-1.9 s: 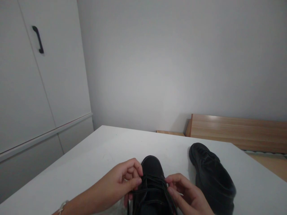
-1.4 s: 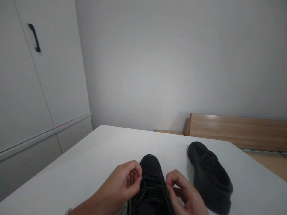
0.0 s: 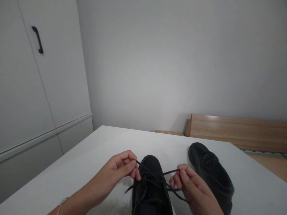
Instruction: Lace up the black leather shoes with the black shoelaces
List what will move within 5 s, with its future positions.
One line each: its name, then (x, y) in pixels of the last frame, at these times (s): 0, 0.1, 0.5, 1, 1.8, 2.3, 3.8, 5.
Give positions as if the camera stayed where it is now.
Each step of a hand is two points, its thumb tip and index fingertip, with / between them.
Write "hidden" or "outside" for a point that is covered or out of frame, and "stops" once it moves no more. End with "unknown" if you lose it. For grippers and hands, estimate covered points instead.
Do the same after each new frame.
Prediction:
black leather shoe: (152, 190) (152, 190) (152, 190) (152, 190) (152, 190) (152, 190) (152, 190) (147, 198)
black shoelace: (154, 178) (154, 178) (152, 177) (149, 178) (155, 176) (153, 170) (154, 146) (85, 193)
left hand: (139, 159)/(137, 166) (139, 161)/(135, 167) (136, 176)/(129, 182) (104, 165)/(105, 201) (144, 171)/(148, 176) (142, 166)/(142, 166) (105, 130)/(102, 140) (82, 200)/(86, 202)
right hand: (183, 167)/(178, 178) (182, 166)/(178, 177) (167, 186)/(175, 197) (206, 164)/(194, 186) (165, 177)/(163, 182) (168, 175)/(164, 177) (220, 157)/(222, 161) outside

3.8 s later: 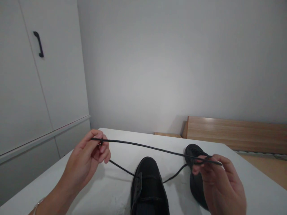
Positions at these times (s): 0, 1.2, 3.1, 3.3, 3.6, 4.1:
black leather shoe: (149, 191) (142, 200) hidden hidden (141, 197) (152, 194)
black shoelace: (150, 148) (84, 195) (47, 212) stops
left hand: (106, 133)/(102, 143) (81, 202)/(85, 204) unknown
right hand: (209, 157)/(212, 161) outside unknown

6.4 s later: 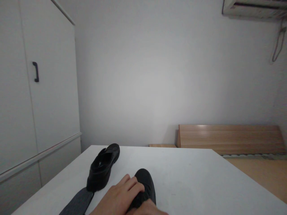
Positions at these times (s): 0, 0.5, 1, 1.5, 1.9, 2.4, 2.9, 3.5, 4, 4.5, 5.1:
black leather shoe: (145, 190) (142, 191) (138, 191) (139, 193) (138, 193) (138, 196) stops
black shoelace: hidden hidden (142, 202) (145, 201) (143, 199) (141, 198) (140, 200) (140, 193) stops

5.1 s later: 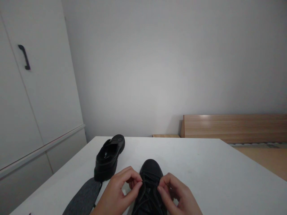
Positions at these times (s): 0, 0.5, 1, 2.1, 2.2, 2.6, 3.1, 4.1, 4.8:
black shoelace: (150, 185) (149, 181) (150, 180) (150, 182) (150, 182) (150, 177) stops
left hand: (139, 181)/(140, 188) (136, 175)/(135, 183) (140, 177)/(135, 186) (129, 175)/(129, 212) (138, 176)/(135, 197) (140, 178)/(142, 181) (138, 176)/(140, 178) (128, 163)/(130, 169) (128, 169)/(133, 186)
right hand: (158, 186)/(160, 194) (161, 179)/(164, 189) (158, 183)/(163, 191) unknown

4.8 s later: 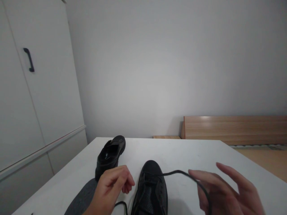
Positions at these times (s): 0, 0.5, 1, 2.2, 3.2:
black shoelace: (152, 177) (152, 176) (150, 182) (161, 175) (134, 181)
left hand: (129, 170)/(134, 187) (143, 175)/(146, 178) (135, 173)/(140, 178) (116, 172)/(120, 175) (121, 158)/(115, 168)

